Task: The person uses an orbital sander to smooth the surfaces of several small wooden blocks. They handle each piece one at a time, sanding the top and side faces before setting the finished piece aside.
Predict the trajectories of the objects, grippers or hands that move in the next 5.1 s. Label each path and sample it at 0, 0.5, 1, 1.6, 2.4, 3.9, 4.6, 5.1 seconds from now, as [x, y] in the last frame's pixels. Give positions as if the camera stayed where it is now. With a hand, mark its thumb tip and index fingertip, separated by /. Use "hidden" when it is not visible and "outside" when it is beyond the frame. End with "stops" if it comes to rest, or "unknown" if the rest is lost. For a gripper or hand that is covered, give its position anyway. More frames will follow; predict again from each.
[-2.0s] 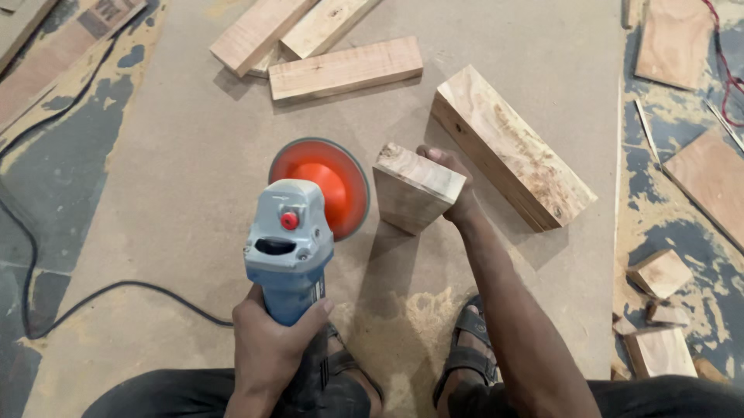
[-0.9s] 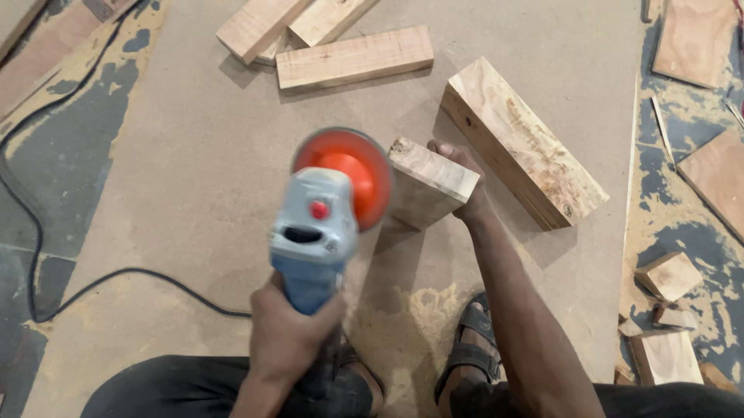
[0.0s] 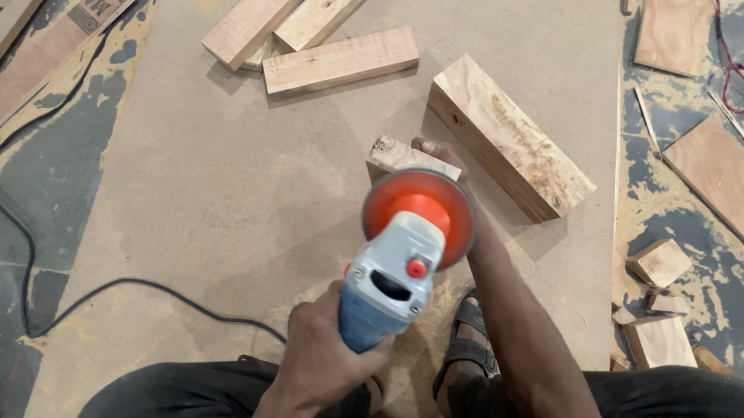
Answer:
blue sander with orange disc: [393, 279] [267, 224] [301, 236] [337, 258] [343, 264] [280, 245] [288, 236] [253, 239]
short pale wooden block: [409, 160] [415, 165] [433, 168] [446, 154] [451, 155] [433, 175] [428, 169] [412, 169]
left hand: [388, 339]/[361, 291] [300, 281]/[288, 266] [323, 304]/[305, 274] [345, 313]/[327, 282] [345, 319]/[332, 281] [309, 299]/[297, 280] [317, 297]/[304, 280] [292, 296]/[265, 235]
right hand: [428, 142]/[427, 165] [441, 149]/[424, 129] [483, 135]/[448, 134] [477, 135]/[439, 137] [480, 134]/[439, 141] [478, 137]/[433, 147] [485, 150]/[461, 134] [467, 166]/[441, 159]

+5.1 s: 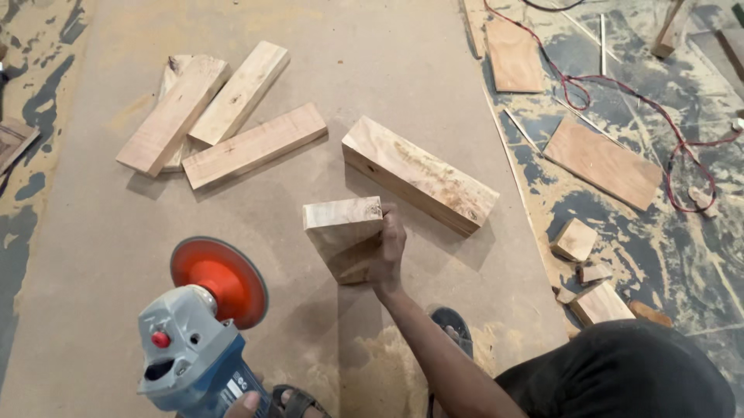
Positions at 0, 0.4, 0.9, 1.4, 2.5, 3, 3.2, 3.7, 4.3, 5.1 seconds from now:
blue sander with orange disc: [198, 343] [212, 348] [208, 334] [214, 338] [245, 309] [279, 315] [245, 309] [207, 323] [281, 317] [328, 329]
short pale wooden block: [343, 232] [352, 257] [366, 265] [361, 251] [356, 250] [370, 248] [355, 247] [355, 247] [365, 249] [379, 231]
left hand: [252, 392]/[211, 334] [259, 402]/[230, 349] [253, 388]/[241, 367] [262, 387]/[240, 364] [289, 363]/[265, 355] [313, 367]/[283, 353] [287, 361]/[265, 352] [256, 362]/[240, 353] [321, 366]/[293, 351] [343, 381]/[314, 347]
right hand: [389, 219]/[367, 217] [371, 202]/[332, 228] [365, 212]/[323, 238] [384, 204]/[333, 230] [368, 207]/[334, 234] [365, 201]/[331, 225] stops

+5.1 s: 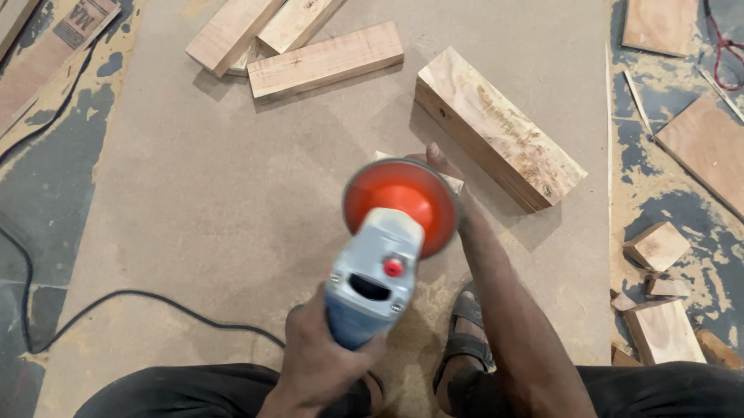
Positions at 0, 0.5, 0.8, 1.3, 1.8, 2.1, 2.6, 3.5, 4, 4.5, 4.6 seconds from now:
blue sander with orange disc: [375, 276] [334, 266] [305, 259] [368, 281] [255, 244] [275, 247] [363, 295] [247, 247] [304, 274] [328, 281] [329, 282]
short pale wooden block: [448, 182] [435, 194] [425, 192] [432, 173] [418, 194] [419, 192] [428, 176] [414, 190] [442, 181] [444, 176] [443, 173]
left hand: [381, 332]/[358, 290] [358, 323]/[337, 292] [337, 318]/[312, 297] [375, 338]/[354, 291] [296, 292]/[277, 270] [302, 304]/[287, 284] [364, 350]/[331, 286] [283, 303]/[261, 275] [326, 338]/[304, 300] [340, 342]/[318, 300] [338, 338]/[319, 294]
right hand: [435, 146]/[400, 165] [439, 146]/[399, 166] [440, 146]/[403, 164] [436, 146]/[405, 165] [438, 150]/[401, 166] [438, 148]/[399, 165] [432, 149]/[404, 166] [436, 161]/[402, 158] [475, 165]/[433, 163] [468, 165]/[426, 167] [466, 159]/[426, 163]

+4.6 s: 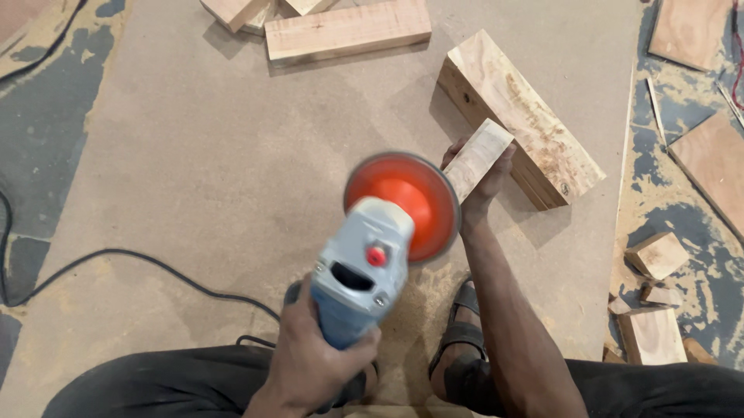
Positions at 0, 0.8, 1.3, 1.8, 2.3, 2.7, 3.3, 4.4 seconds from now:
blue sander with orange disc: [363, 269] outside outside outside [22, 293] [22, 293] [50, 282] [54, 266]
short pale wooden block: [478, 159] [360, 135] [363, 140] [357, 122] outside [362, 20] stops
wooden plank with dark speckled grain: [528, 115] [528, 115] [528, 115] [528, 115] [528, 115] [528, 115] [534, 123] [413, 200]
left hand: [373, 331]/[350, 281] outside/[15, 243] outside/[72, 262] outside/[57, 270] [39, 311]/[84, 278] [41, 317]/[95, 284] [57, 294]/[97, 279] [65, 293]/[99, 278]
right hand: [515, 148]/[464, 147] [384, 223]/[407, 180] [381, 197]/[408, 160] [396, 131]/[363, 138] [335, 58]/[353, 15] [525, 160]/[527, 101] [537, 188]/[548, 130] [462, 231]/[438, 208]

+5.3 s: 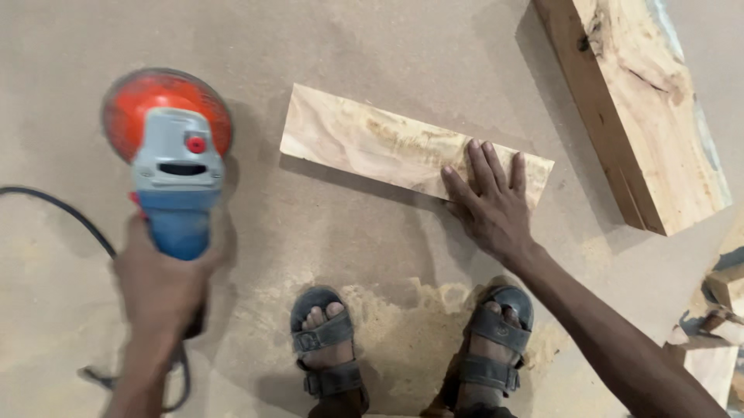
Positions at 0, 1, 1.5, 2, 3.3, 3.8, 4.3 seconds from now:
blue sander with orange disc: [177, 186] [285, 207] [304, 198] [382, 218] [223, 191] [351, 178] [278, 163]
wooden plank with dark speckled grain: [415, 151] [403, 142] [401, 147] [396, 141] [401, 150] [396, 155] [410, 156]
left hand: [222, 232]/[162, 215] [319, 252]/[287, 235] [327, 245]/[305, 224] [379, 277]/[352, 239] [253, 232]/[237, 217] [355, 229]/[336, 217] [294, 209]/[275, 194]
right hand: [445, 205]/[442, 164] [495, 216]/[544, 174] [498, 215]/[526, 187] [501, 217]/[523, 191] [495, 230]/[501, 211] stops

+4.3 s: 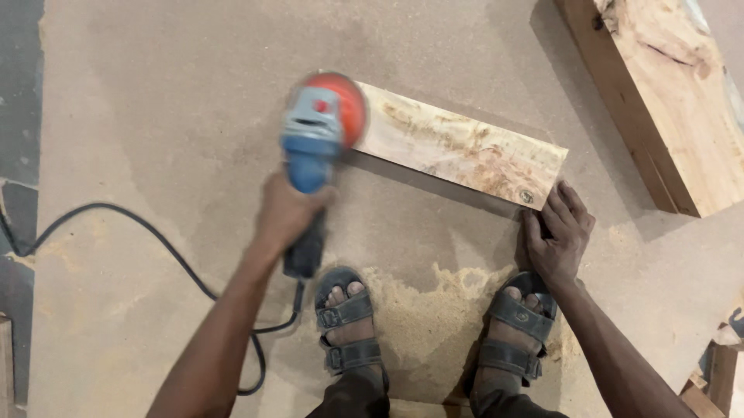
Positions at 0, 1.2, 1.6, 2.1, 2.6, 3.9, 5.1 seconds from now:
blue sander with orange disc: [314, 149] [416, 202] [412, 187] [307, 147] [452, 193] [259, 188] [401, 169]
wooden plank with dark speckled grain: [439, 139] [426, 130] [424, 132] [430, 132] [441, 122] [427, 142] [439, 147]
left hand: [329, 191]/[312, 178] [418, 248]/[392, 222] [423, 232]/[404, 215] [334, 186]/[319, 178] [432, 239]/[420, 217] [282, 228]/[263, 212] [403, 214]/[377, 188]
right hand: [526, 215]/[535, 194] [529, 212]/[545, 196] [531, 213]/[548, 195] [532, 213]/[550, 196] [537, 209]/[553, 181] [474, 225]/[492, 162] [487, 239]/[550, 181]

